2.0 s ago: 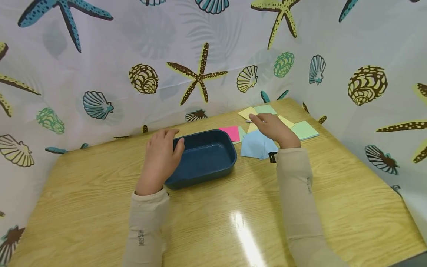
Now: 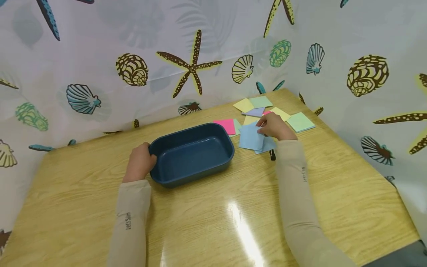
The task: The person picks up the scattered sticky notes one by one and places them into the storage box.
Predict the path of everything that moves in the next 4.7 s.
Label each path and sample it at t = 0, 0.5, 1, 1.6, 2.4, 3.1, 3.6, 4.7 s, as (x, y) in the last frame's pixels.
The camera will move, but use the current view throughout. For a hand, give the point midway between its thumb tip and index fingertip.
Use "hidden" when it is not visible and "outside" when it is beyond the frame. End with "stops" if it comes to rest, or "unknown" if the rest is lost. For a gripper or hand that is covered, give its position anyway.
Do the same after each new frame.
light blue sticky note: (251, 138) (232, 125) (175, 153) (168, 172) (167, 172) (166, 173) (163, 176) (163, 176)
right hand: (257, 129) (240, 115) (187, 139) (179, 156) (177, 159) (171, 156) (168, 157) (222, 124)

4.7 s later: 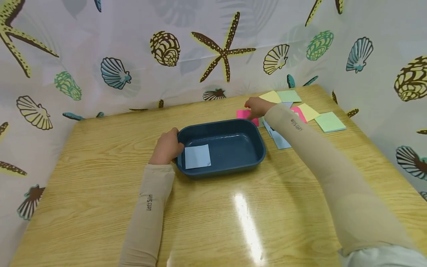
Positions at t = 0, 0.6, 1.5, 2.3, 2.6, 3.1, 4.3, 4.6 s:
bright pink sticky note: (246, 116) (246, 115) (240, 103) (199, 144) (195, 152) (195, 155) stops
right hand: (246, 115) (246, 117) (238, 95) (199, 136) (196, 143) (194, 141) (196, 146) (197, 146)

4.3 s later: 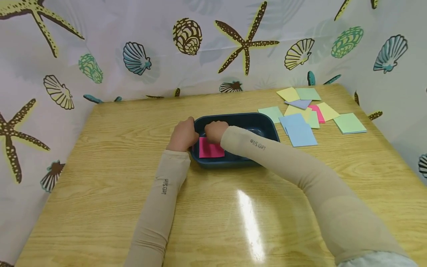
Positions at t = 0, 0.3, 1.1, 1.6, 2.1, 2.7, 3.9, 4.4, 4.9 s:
light blue sticky note: (302, 135) (302, 135) (302, 135) (302, 135) (302, 135) (305, 135) (295, 112) (253, 112) (222, 138)
right hand: (211, 138) (212, 138) (208, 133) (233, 106) (288, 113) (295, 130) (291, 102) (250, 101) (219, 127)

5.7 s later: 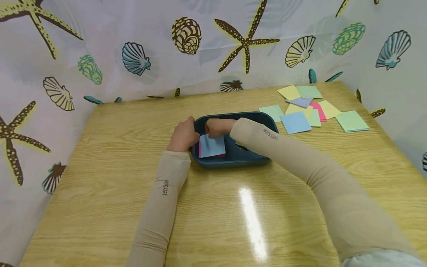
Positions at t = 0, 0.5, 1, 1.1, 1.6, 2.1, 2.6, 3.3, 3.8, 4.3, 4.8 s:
light blue sticky note: (296, 122) (296, 122) (296, 122) (296, 122) (296, 122) (296, 122) (296, 122) (296, 124) (295, 111) (269, 101) (232, 127)
right hand: (211, 136) (207, 138) (209, 136) (210, 137) (211, 136) (233, 107) (275, 102) (294, 124) (298, 107) (268, 94) (231, 117)

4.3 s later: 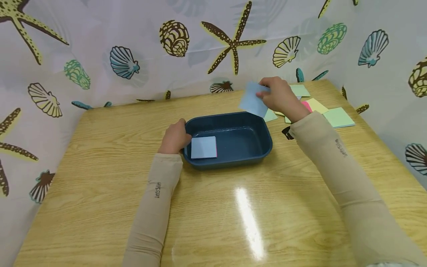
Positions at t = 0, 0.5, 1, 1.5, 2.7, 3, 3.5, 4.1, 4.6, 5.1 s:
light blue sticky note: (255, 100) (221, 126) (206, 139) (202, 143) (201, 149) stops
pale green sticky note: (270, 116) (270, 116) (270, 116) (270, 116) (270, 116) (270, 116) (270, 116) (270, 116) (259, 111) (259, 111)
right hand: (256, 94) (221, 117) (208, 135) (203, 138) (203, 136) (201, 135) (209, 104) (255, 89) (261, 116) (262, 115)

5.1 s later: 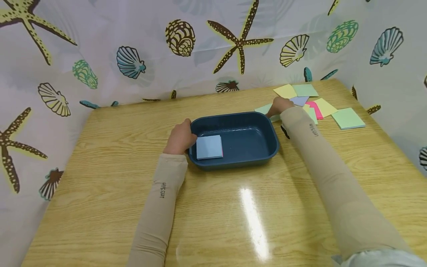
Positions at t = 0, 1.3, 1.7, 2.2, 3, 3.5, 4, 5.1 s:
pale green sticky note: (266, 111) (245, 89) (226, 114) (219, 141) (208, 145) stops
right hand: (268, 115) (251, 82) (226, 106) (218, 135) (210, 136) (207, 140) (207, 141) (205, 137)

